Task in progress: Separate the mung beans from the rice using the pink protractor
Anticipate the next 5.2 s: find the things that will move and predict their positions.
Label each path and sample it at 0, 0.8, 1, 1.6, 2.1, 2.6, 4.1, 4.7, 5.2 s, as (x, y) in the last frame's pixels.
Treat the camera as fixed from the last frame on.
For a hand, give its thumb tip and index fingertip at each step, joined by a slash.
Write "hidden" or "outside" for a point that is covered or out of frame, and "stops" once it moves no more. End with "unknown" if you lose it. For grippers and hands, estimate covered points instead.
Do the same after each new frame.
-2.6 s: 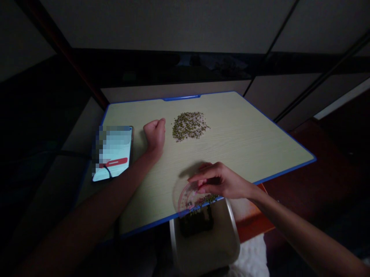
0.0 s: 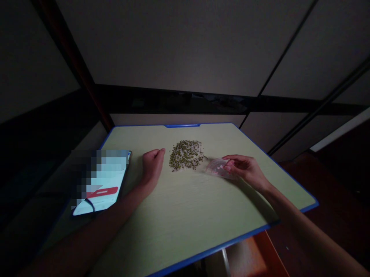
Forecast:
pink transparent protractor: (219, 167) (214, 141) (213, 142) (207, 145) (205, 150) (192, 158) (193, 159) (199, 166) (209, 155)
portion of mixed mung beans and rice: (190, 164) (190, 164) (190, 164) (190, 164) (190, 164) (191, 167) (189, 174) (191, 175) (194, 174)
right hand: (225, 168)/(222, 160) (218, 140)/(219, 138) (217, 141)/(217, 140) (212, 145)/(210, 146) (210, 149)/(208, 150) (197, 157)/(193, 159) (203, 159)/(196, 160) (207, 163)/(201, 166) (218, 154)/(214, 155)

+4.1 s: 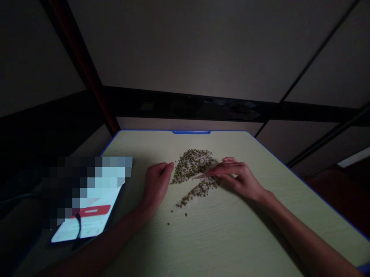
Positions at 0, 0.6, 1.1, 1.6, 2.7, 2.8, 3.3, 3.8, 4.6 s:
pink transparent protractor: (203, 175) (210, 183) (222, 170) (232, 163) (240, 174) (241, 176) (247, 186) (244, 184) (244, 180)
right hand: (216, 175)/(207, 177) (221, 181)/(213, 184) (234, 170)/(228, 170) (236, 161)/(233, 157) (244, 171)/(238, 166) (244, 173)/(239, 167) (248, 181)/(242, 177) (246, 180)/(239, 176) (247, 177)/(241, 171)

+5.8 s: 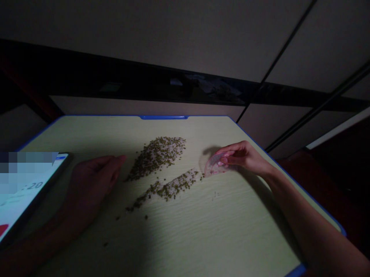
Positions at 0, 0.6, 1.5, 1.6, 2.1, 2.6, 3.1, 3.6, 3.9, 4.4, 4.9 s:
pink transparent protractor: (215, 165) (212, 167) (211, 176) (212, 175) (215, 171) (216, 168) (214, 169) (213, 164) (213, 162) (202, 159) (211, 165)
right hand: (220, 162)/(214, 156) (217, 164)/(211, 158) (217, 174)/(212, 168) (219, 173)/(214, 166) (222, 171)/(219, 162) (222, 168)/(220, 160) (222, 167)/(218, 161) (221, 164)/(218, 159) (221, 162)/(218, 157) (210, 159)/(205, 154) (218, 162)/(211, 159)

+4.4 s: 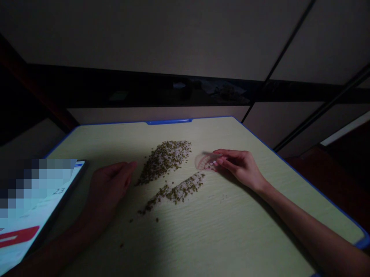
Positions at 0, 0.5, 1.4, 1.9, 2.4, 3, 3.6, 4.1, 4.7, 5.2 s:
pink transparent protractor: (208, 162) (217, 166) (221, 170) (223, 174) (223, 172) (221, 179) (220, 167) (218, 171) (218, 170) (216, 167)
right hand: (216, 161)/(211, 156) (225, 164)/(217, 160) (229, 168)/(222, 162) (231, 172)/(224, 167) (230, 170)/(224, 164) (229, 176)/(223, 169) (228, 165)/(222, 159) (227, 168)/(220, 162) (225, 168)/(220, 161) (225, 166)/(219, 158)

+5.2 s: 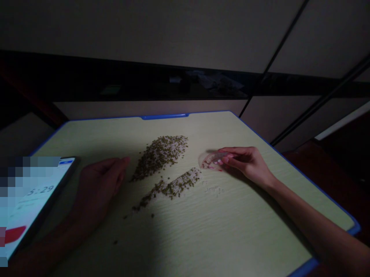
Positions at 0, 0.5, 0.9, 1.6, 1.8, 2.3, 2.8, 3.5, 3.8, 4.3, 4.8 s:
pink transparent protractor: (212, 162) (213, 164) (212, 164) (213, 164) (214, 164) (207, 162) (215, 166) (216, 171) (215, 173) (217, 165) (214, 163)

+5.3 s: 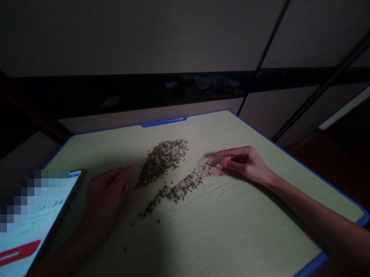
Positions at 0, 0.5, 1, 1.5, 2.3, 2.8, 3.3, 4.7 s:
pink transparent protractor: (212, 167) (215, 171) (214, 166) (212, 164) (204, 162) (202, 162) (213, 168) (217, 165)
right hand: (219, 165)/(213, 159) (222, 167)/(215, 162) (221, 164)/(214, 157) (221, 161)/(214, 154) (213, 161)/(206, 154) (211, 160)/(204, 155) (221, 164)/(212, 160) (224, 162)/(217, 158)

